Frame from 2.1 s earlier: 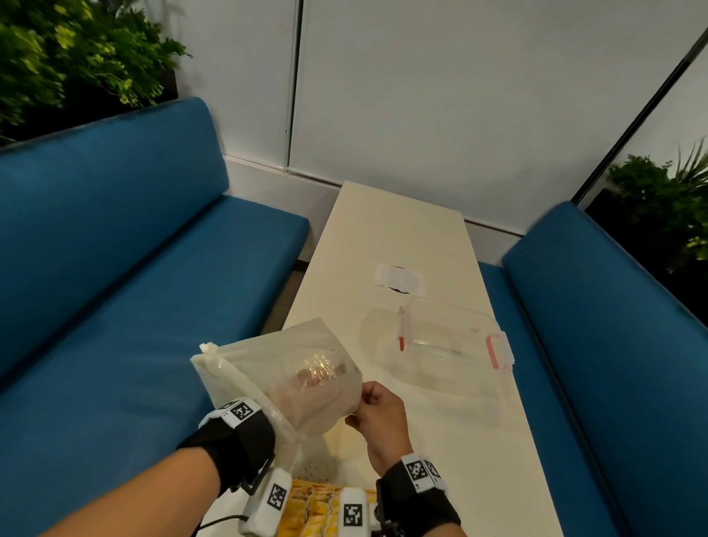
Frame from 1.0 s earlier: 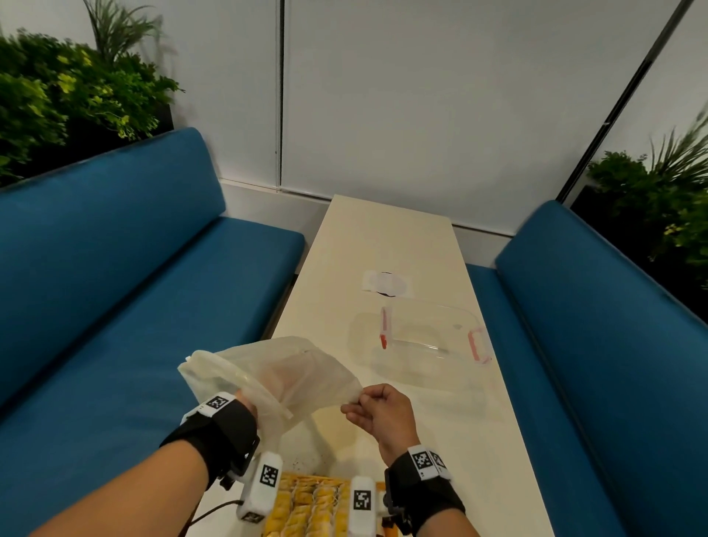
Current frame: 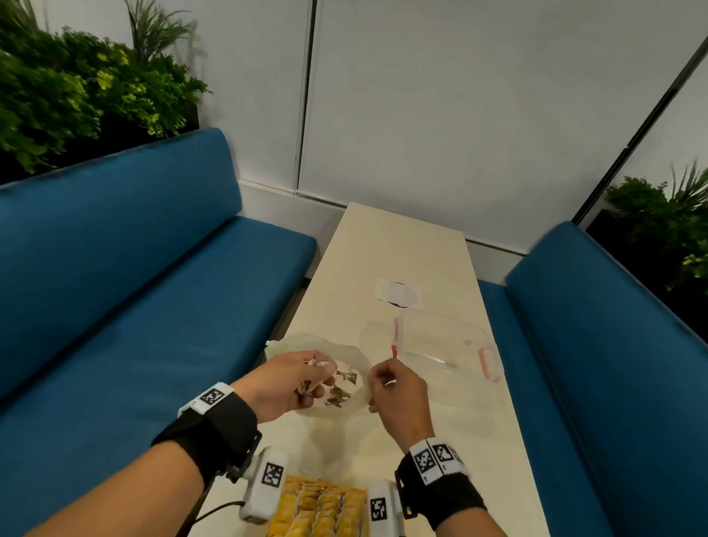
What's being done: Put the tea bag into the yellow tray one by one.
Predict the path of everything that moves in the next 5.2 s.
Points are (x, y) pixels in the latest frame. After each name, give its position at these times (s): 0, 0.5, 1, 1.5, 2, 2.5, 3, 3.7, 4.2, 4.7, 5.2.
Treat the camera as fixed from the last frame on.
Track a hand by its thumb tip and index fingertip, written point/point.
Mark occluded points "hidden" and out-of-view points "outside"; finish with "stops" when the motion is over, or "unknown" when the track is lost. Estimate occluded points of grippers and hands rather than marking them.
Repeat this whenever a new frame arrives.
clear plastic zip bag: (321, 371) (316, 401) stops
bunch of yellow-tagged tea bags: (327, 386) (293, 459) (322, 464) (307, 467) (222, 474) (296, 447) (330, 467) (307, 484) (306, 487) (297, 475) (323, 495)
tea bag with yellow tag: hidden hidden hidden (328, 435) (276, 439) (320, 444) (356, 473) outside outside stops
left hand: (335, 368)/(336, 371) (305, 433)/(320, 439) (329, 442)/(343, 440) (322, 442)/(320, 438) (243, 431)/(244, 436) (328, 453)/(324, 446) (365, 477)/(359, 474) (325, 488)/(327, 472) (326, 489)/(328, 479) (322, 470)/(325, 477) (328, 488)/(340, 477)
right hand: (375, 377)/(371, 379) (366, 430)/(360, 411) (348, 461)/(345, 446) (339, 440)/(342, 420) (295, 416)/(283, 417) (338, 433)/(333, 424) (367, 469)/(363, 464) outside outside outside/(367, 532) (350, 494)/(344, 480)

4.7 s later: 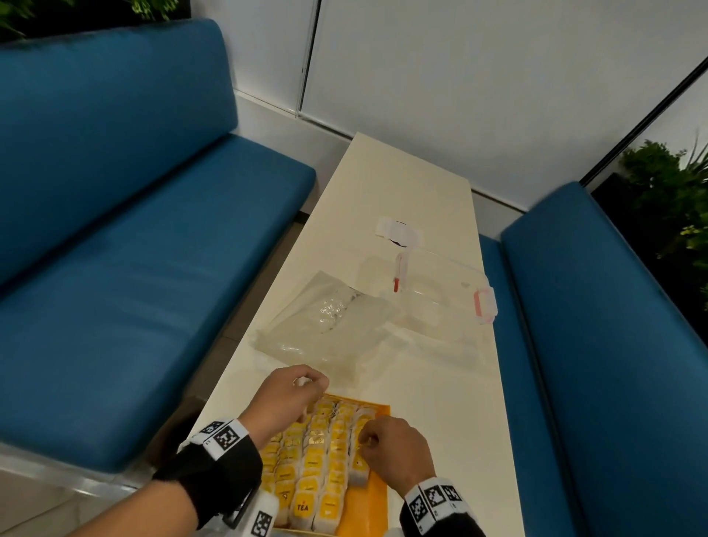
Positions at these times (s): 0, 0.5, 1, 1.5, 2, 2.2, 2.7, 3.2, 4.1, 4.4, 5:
bunch of yellow-tagged tea bags: (302, 382) (326, 400) (335, 392) (334, 391) (328, 392) (327, 394) (337, 413) (312, 396) (310, 400) (321, 402) (332, 408)
tea bag with yellow tag: hidden hidden (351, 391) (354, 394) (358, 393) (362, 395) (361, 416) (368, 517) (359, 475) stops
left hand: (325, 380)/(328, 386) (332, 395)/(343, 387) (343, 391)/(355, 383) (346, 396)/(361, 380) (352, 397)/(352, 395) (347, 400)/(351, 394) (364, 428)/(363, 418) (334, 403)/(335, 393) (325, 369)/(339, 385) (330, 376)/(350, 385) (334, 345)/(368, 399)
right hand: (367, 440)/(360, 435) (352, 401)/(349, 389) (359, 391)/(351, 389) (355, 400)/(358, 385) (366, 388)/(367, 385) (374, 385)/(370, 384) (372, 410)/(364, 409) (375, 499)/(366, 497) (365, 430)/(366, 416) (362, 396)/(354, 386) (332, 406)/(325, 376)

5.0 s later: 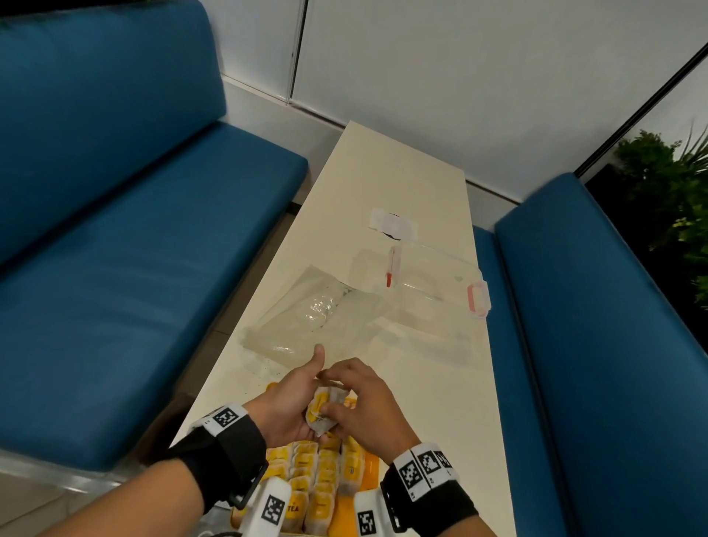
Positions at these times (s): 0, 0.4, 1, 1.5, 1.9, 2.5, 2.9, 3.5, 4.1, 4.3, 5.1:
bunch of yellow-tagged tea bags: (323, 409) (314, 397) hidden hidden hidden hidden (310, 406) hidden hidden hidden hidden
tea bag with yellow tag: hidden (343, 366) (347, 382) (354, 406) (358, 494) (350, 490) (350, 496) (350, 496) (350, 496) (350, 496) hidden
tea bag with yellow tag: hidden hidden hidden hidden hidden hidden hidden (327, 403) (351, 404) (352, 453) (349, 515)
left hand: (325, 344)/(360, 399) (343, 365)/(349, 366) (332, 374)/(330, 352) (359, 411)/(357, 403) (335, 407)/(335, 390) (326, 374)/(332, 390) (316, 347)/(339, 357) (338, 360)/(354, 381) (329, 394)/(336, 383) (314, 396)/(320, 382) (311, 408)/(318, 387)
right hand: (323, 406)/(315, 376) (339, 375)/(342, 364) (354, 381)/(353, 382) (361, 401)/(356, 401) (366, 479)/(359, 480) (354, 462)/(348, 462) (352, 437)/(354, 417) (339, 397)/(344, 400) (357, 402)/(358, 401) (360, 446)/(355, 447) (358, 496)/(350, 494)

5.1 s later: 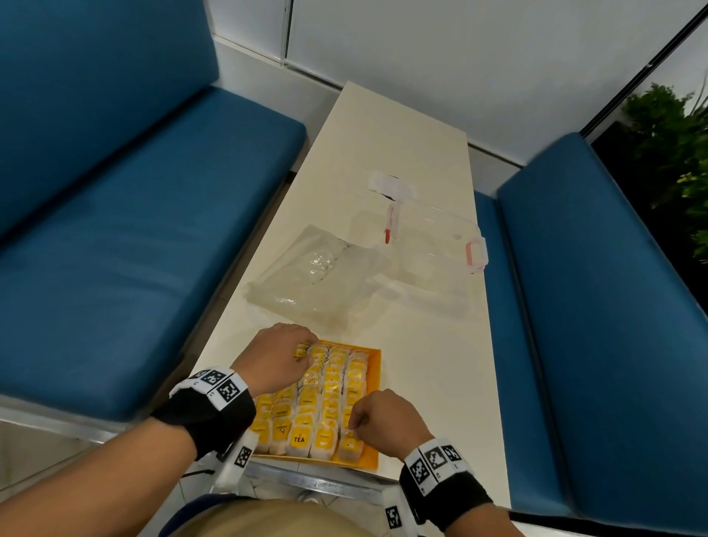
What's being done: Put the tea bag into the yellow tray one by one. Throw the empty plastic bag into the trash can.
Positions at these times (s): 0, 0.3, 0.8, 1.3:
tea bag with yellow tag: (351, 446) (350, 439) (351, 442) (375, 435)
yellow tray of tea bags: (320, 403) (320, 403) (319, 399) (346, 392)
left hand: (314, 352)/(319, 334) (311, 352)/(319, 335) (271, 355)/(273, 341) (287, 330)/(291, 319)
right hand: (359, 429)/(351, 428) (357, 416)/(350, 412) (380, 397)/(381, 383) (408, 376)/(417, 362)

